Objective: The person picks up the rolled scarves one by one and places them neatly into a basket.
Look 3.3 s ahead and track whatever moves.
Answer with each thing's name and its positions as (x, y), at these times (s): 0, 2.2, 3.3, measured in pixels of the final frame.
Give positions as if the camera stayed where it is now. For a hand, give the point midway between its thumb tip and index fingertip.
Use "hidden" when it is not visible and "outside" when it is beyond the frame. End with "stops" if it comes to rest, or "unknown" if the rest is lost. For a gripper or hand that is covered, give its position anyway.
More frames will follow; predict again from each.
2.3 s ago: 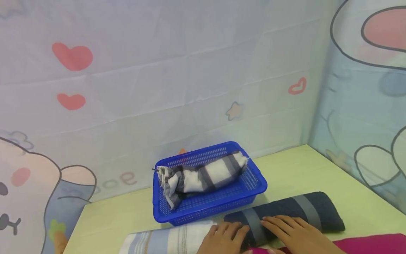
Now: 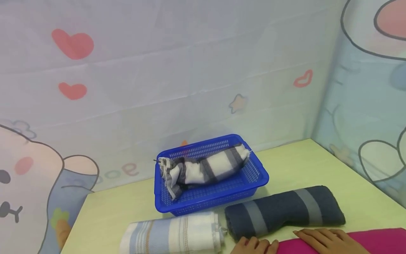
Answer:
rolled magenta scarf: (333, 246) (310, 247) hidden
left hand: (277, 241) (263, 249) unknown

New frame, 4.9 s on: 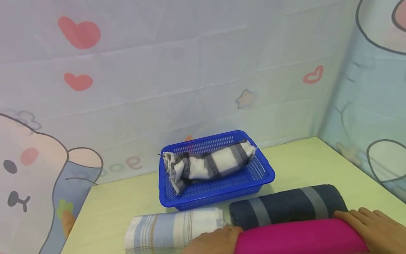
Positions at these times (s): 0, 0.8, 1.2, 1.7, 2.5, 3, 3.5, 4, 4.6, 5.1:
rolled magenta scarf: (299, 238) (277, 233) (267, 233) (262, 234) (252, 228) (248, 223) (242, 216) (236, 207) (231, 199) (228, 196)
left hand: (247, 240) (224, 237) (216, 236) (212, 237) (206, 233) (201, 229) (194, 220) (186, 211) (183, 202) (182, 199)
right hand: (333, 230) (312, 223) (302, 222) (297, 224) (288, 214) (285, 202) (284, 195) (277, 187) (278, 179) (275, 177)

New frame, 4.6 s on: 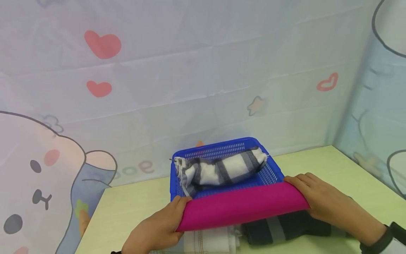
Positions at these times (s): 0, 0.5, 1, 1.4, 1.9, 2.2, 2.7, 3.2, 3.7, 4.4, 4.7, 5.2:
rolled magenta scarf: (242, 206) (239, 202) (235, 197) (233, 193) (230, 190) (229, 188) (227, 185) (226, 184) (226, 184) (226, 187) stops
left hand: (194, 207) (193, 203) (192, 198) (190, 195) (187, 192) (185, 193) (183, 190) (184, 189) (185, 188) (191, 190) (194, 189) (194, 188)
right hand: (291, 187) (288, 185) (285, 180) (281, 178) (275, 173) (277, 172) (275, 171) (270, 172) (264, 171) (263, 172) (263, 172) (264, 175)

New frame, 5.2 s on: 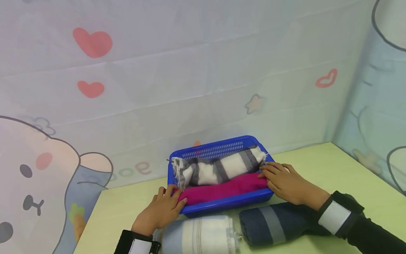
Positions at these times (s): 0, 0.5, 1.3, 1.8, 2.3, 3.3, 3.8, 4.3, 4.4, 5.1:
left hand: (192, 189) (195, 191) (195, 196) (190, 202) (188, 211) (178, 221) (172, 224) (170, 225) (172, 225) (177, 225)
right hand: (263, 175) (264, 173) (265, 177) (253, 184) (239, 193) (214, 220) (205, 226) (203, 229) stops

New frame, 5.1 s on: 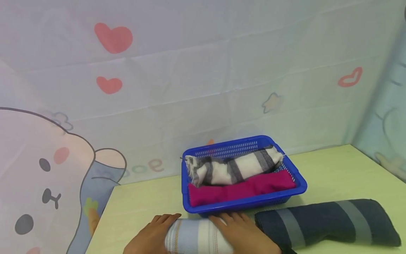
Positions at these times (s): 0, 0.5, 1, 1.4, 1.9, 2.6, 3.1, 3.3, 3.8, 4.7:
rolled white and light blue plaid scarf: (198, 238) (198, 239) (198, 239) (198, 239) (199, 238) (200, 239) (203, 239) (203, 238) stops

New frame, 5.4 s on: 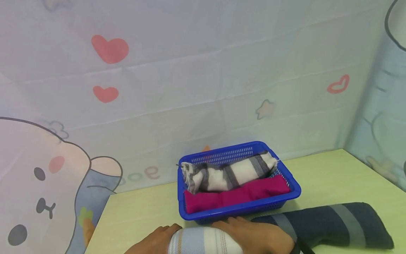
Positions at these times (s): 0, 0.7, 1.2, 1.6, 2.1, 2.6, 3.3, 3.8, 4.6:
rolled white and light blue plaid scarf: (204, 244) (206, 243) (208, 242) (209, 241) (211, 240) (212, 238) (213, 236) (215, 233) (216, 229)
left hand: (192, 235) (191, 234) (193, 232) (194, 232) (195, 232) (196, 230) (197, 229) (198, 226) (198, 222)
right hand: (222, 236) (225, 236) (225, 235) (227, 234) (227, 233) (229, 230) (232, 227) (236, 222) (242, 217)

